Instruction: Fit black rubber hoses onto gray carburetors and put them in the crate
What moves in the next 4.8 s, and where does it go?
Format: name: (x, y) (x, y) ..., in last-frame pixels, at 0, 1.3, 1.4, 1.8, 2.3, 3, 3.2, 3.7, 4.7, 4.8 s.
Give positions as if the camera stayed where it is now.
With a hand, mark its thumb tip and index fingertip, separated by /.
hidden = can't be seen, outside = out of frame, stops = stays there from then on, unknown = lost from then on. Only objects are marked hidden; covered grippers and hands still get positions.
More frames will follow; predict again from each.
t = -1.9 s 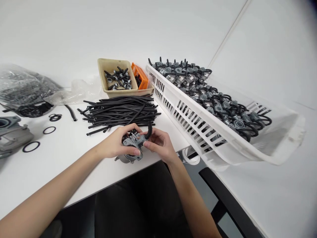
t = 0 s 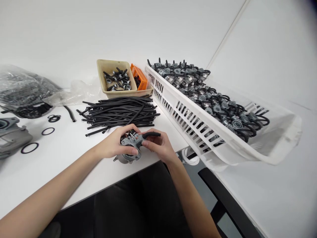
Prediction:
gray carburetor: (129, 146) (130, 148) (129, 148) (129, 143) (110, 116) (91, 108) (97, 110) (108, 114) (109, 117) (110, 118)
metal cap with short black elbow: (148, 135) (147, 135) (147, 135) (144, 129) (92, 92) (76, 74) (81, 79) (91, 88) (102, 91) (105, 92)
long black rubber hose: hidden hidden hidden hidden hidden (158, 85) (176, 81) (185, 120) (163, 135) (163, 144)
left hand: (141, 152)/(139, 137) (141, 153)/(140, 138) (141, 153)/(140, 138) (138, 145)/(138, 130) (89, 101)/(112, 103) (55, 95)/(90, 95) (66, 95)/(95, 99) (100, 106)/(101, 106) (117, 114)/(102, 107) (119, 115)/(103, 108)
right hand: (141, 144)/(140, 136) (138, 143)/(137, 136) (139, 143)/(136, 135) (143, 140)/(140, 127) (140, 127)/(136, 122) (158, 84)/(155, 84) (187, 70)/(181, 74) (184, 114)/(177, 112) (131, 130)/(131, 130) (129, 132)/(132, 135)

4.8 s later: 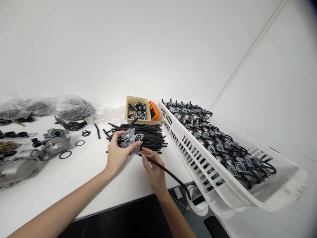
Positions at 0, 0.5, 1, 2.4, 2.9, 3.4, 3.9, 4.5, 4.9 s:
gray carburetor: (131, 141) (131, 142) (132, 144) (131, 143) (137, 146) (142, 153) (141, 154) (140, 155) (139, 158)
metal cap with short black elbow: (133, 123) (132, 124) (136, 126) (135, 126) (138, 126) (147, 135) (148, 135) (149, 137) (148, 139)
long black rubber hose: (169, 173) (166, 178) (166, 176) (158, 178) (165, 157) (151, 157) (140, 170) (137, 172) (134, 174)
left hand: (139, 140)/(128, 133) (139, 141)/(128, 134) (140, 144)/(129, 136) (139, 143)/(128, 136) (139, 142)/(133, 137) (144, 151)/(140, 144) (134, 144)/(141, 141) (131, 138)/(141, 141) (135, 139)/(143, 145)
right hand: (143, 156)/(144, 158) (143, 156)/(148, 162) (143, 157)/(143, 159) (138, 160)/(140, 163) (147, 158)/(150, 157) (146, 159)/(155, 151) (143, 161)/(151, 146) (143, 162)/(150, 147) (140, 167)/(150, 144)

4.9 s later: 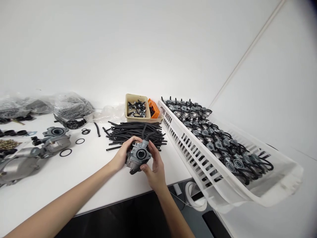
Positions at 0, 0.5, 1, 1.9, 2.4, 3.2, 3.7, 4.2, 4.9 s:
gray carburetor: (139, 155) (138, 162) (139, 163) (138, 142) (136, 141) (139, 143) (141, 145) (142, 150) (141, 164)
metal cap with short black elbow: (148, 137) (151, 144) (152, 144) (141, 124) (141, 124) (146, 128) (147, 130) (150, 135) (156, 146)
long black rubber hose: (134, 171) (134, 140) (127, 149) (143, 155) (142, 153) (145, 153) (143, 152) (146, 158) (140, 171)
left hand: (134, 137)/(142, 142) (138, 141)/(144, 147) (139, 145)/(146, 150) (139, 139)/(136, 129) (138, 140)/(136, 130) (141, 142)/(139, 134) (143, 144)/(140, 134) (145, 146)/(142, 132) (144, 144)/(148, 140)
right hand: (140, 165)/(150, 142) (136, 176)/(150, 141) (139, 175)/(154, 139) (155, 152)/(154, 150) (146, 156)/(142, 151) (153, 155)/(148, 153) (148, 154)/(155, 142) (147, 154)/(153, 143) (159, 148)/(155, 140)

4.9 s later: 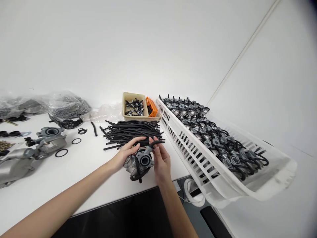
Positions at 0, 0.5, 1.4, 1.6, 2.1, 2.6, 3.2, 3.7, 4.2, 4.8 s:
gray carburetor: (139, 163) (138, 167) (155, 149) (231, 155) (202, 123) (189, 119) (188, 119) (190, 120) hidden hidden
metal cap with short black elbow: (154, 144) (152, 147) (168, 133) (276, 130) hidden hidden hidden hidden hidden hidden
long black rubber hose: (138, 169) (134, 173) (163, 163) (243, 157) hidden hidden hidden hidden hidden hidden
left hand: (141, 143)/(146, 138) (142, 147)/(147, 139) (131, 142)/(132, 126) (136, 144)/(136, 128) (140, 149)/(144, 136) (142, 152)/(146, 140) (143, 154)/(147, 143) (143, 154)/(148, 146) (141, 150)/(145, 145) (22, 171)/(5, 170)
right hand: (156, 146)/(153, 138) (151, 148)/(150, 144) (153, 159)/(171, 141) (224, 163)/(240, 145) (198, 122)/(201, 110) (183, 118)/(185, 112) (183, 120)/(187, 114) (196, 121)/(200, 110) unknown

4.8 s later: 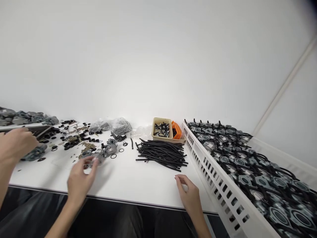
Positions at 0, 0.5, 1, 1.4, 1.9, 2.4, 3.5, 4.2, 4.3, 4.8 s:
gray carburetor: (94, 159) (91, 159) (124, 177) (151, 181) (150, 179) (151, 179) (155, 182) (163, 172) (163, 169) (159, 170)
left hand: (101, 160)/(95, 158) (98, 161)/(82, 155) (125, 184)/(128, 169) (149, 192)/(157, 179) (152, 187)/(151, 164) (151, 189)/(151, 165) (160, 192)/(158, 167) (168, 183)/(169, 165) (167, 180)/(167, 163) (163, 179)/(162, 164)
right hand: (178, 178)/(176, 179) (177, 178)/(175, 180) (177, 179)/(174, 180) (176, 180)/(173, 181) (169, 136)/(168, 136) (162, 132)/(164, 131) (165, 143)/(164, 143) (166, 141)/(166, 142) (167, 141)/(167, 141) (164, 141)/(163, 143)

